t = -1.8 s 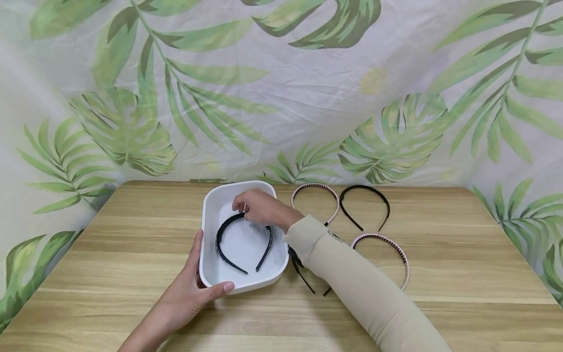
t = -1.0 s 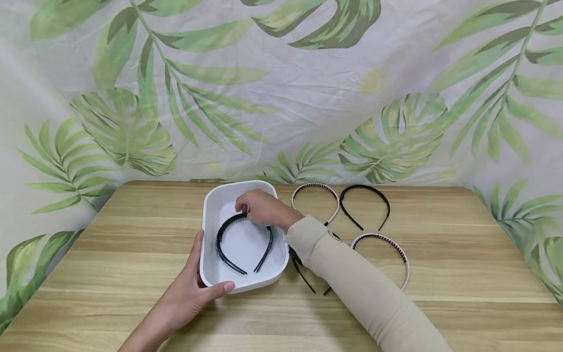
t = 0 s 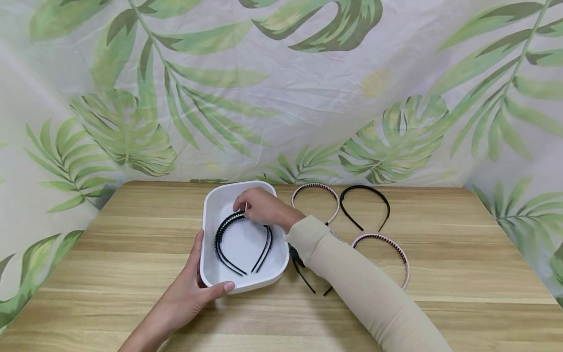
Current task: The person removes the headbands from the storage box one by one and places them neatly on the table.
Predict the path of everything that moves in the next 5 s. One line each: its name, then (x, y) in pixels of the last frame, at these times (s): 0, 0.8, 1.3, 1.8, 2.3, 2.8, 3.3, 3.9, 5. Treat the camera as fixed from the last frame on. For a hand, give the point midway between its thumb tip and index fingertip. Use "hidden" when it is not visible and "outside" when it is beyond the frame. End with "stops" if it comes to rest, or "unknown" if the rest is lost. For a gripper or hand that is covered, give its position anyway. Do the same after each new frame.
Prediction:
black headband with silver-grey decoration: (242, 241) (243, 241) (243, 237) (249, 233) (259, 230) (282, 228) (310, 222) (352, 215) (405, 214)
right hand: (232, 211) (231, 209) (234, 206) (239, 199) (248, 196) (268, 194) (295, 187) (336, 183) (385, 188)

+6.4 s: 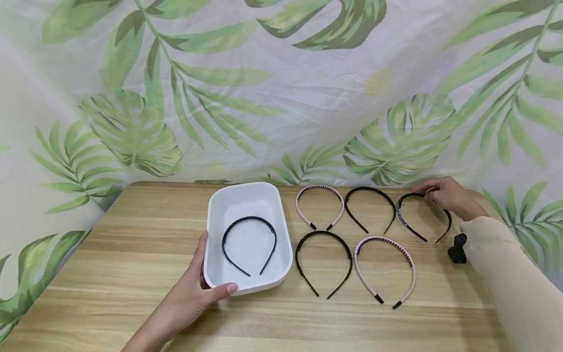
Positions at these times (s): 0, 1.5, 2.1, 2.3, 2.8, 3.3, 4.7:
right hand: (408, 193) (401, 191) (378, 191) (369, 192) (337, 198) (294, 205) (231, 218)

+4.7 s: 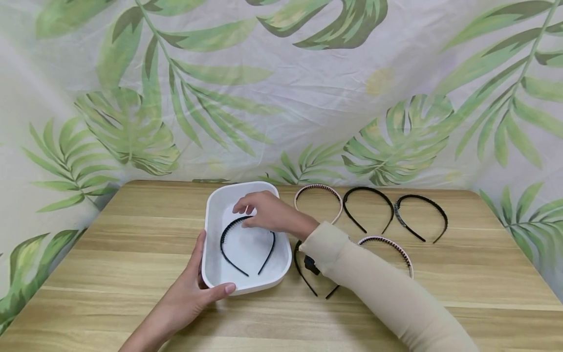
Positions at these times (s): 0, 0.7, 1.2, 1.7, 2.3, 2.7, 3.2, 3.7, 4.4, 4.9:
black toothed headband: (247, 244) (247, 244) (247, 244) (247, 248) (245, 249) (244, 246) (244, 240) (254, 235) (300, 229) (350, 237)
right hand: (229, 218) (230, 216) (233, 217) (236, 218) (234, 217) (233, 215) (233, 208) (244, 201) (288, 193) (337, 200)

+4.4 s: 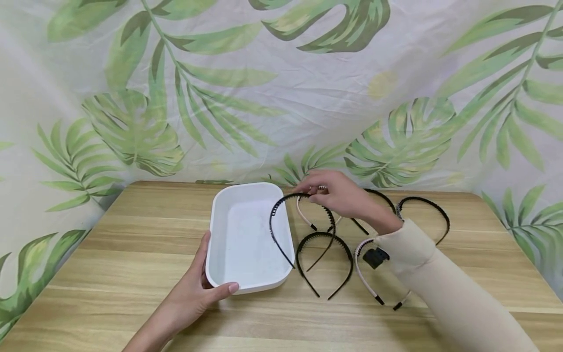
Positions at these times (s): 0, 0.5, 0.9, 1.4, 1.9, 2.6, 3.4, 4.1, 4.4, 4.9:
black toothed headband: (303, 231) (352, 239) (389, 246) (423, 262) (448, 278) (451, 281) (449, 280) stops
right hand: (291, 194) (339, 202) (375, 211) (405, 226) (425, 241) (427, 245) (425, 245) (424, 244) stops

